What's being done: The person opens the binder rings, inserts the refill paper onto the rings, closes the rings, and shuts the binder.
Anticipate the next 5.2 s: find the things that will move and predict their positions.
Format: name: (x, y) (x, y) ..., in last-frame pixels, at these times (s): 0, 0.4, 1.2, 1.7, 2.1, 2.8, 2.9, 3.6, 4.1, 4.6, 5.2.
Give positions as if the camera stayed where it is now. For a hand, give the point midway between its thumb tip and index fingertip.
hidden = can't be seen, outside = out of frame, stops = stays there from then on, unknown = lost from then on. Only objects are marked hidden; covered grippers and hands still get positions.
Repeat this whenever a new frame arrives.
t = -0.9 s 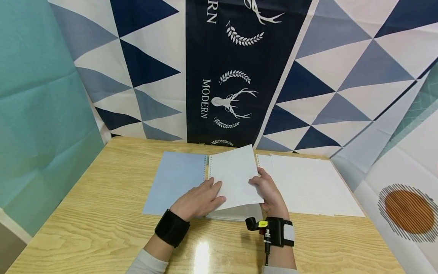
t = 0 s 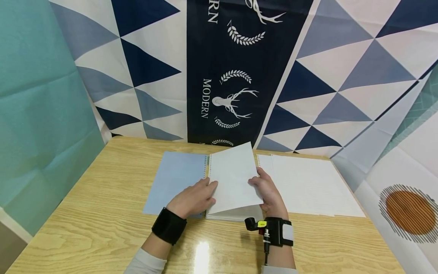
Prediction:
left hand: (222, 194) (222, 195) (220, 198) (220, 199) (219, 203) (215, 206) (215, 206) (217, 210) stops

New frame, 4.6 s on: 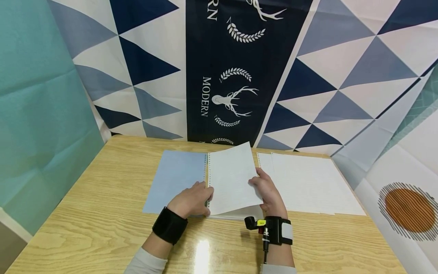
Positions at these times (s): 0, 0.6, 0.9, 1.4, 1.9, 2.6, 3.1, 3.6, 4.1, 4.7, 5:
left hand: (216, 209) (216, 210) (216, 210) (216, 210) (216, 210) (216, 210) (216, 210) (216, 210) (216, 209) (217, 209) (222, 201)
right hand: (257, 173) (259, 173) (261, 174) (259, 174) (259, 176) (261, 177) (261, 178) (265, 181) (270, 179) (279, 174) (267, 171)

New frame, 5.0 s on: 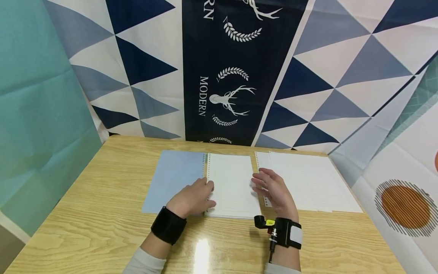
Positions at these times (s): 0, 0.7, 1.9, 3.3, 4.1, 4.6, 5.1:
left hand: (220, 200) (219, 190) (216, 202) (215, 203) (215, 206) (221, 191) (238, 186)
right hand: (265, 170) (239, 192) (238, 197) unknown

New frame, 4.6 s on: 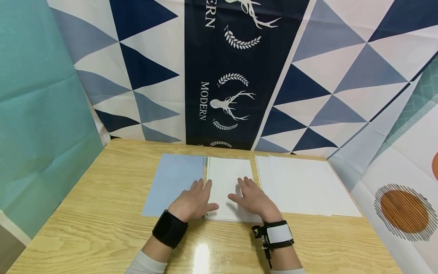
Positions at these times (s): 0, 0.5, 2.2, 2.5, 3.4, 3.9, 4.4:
left hand: (221, 194) (238, 189) (272, 247) (269, 250) stops
right hand: (242, 187) (261, 175) (349, 208) (350, 213) (358, 216) (362, 214) unknown

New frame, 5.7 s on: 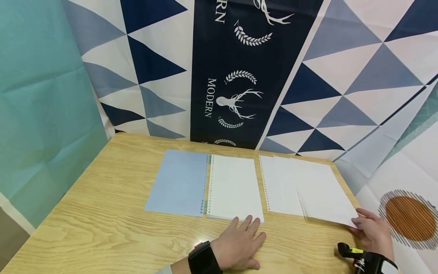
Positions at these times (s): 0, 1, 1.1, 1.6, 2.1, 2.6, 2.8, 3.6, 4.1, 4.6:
white hole-punched refill sheet: (322, 193) (323, 180) (323, 178) (326, 169) (327, 165) (329, 162) (329, 161) (327, 156) (320, 153) (317, 151)
left hand: (272, 252) (271, 251) (271, 251) (270, 249) (269, 242) (261, 222) (259, 218) (244, 195) (235, 185) (226, 177)

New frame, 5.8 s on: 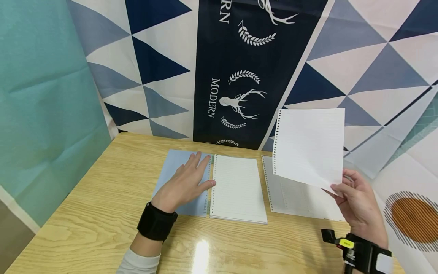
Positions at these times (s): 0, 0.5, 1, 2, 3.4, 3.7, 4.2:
white hole-punched refill sheet: (309, 146) (300, 146) (290, 147) (267, 150) (256, 157) (251, 159) (247, 163)

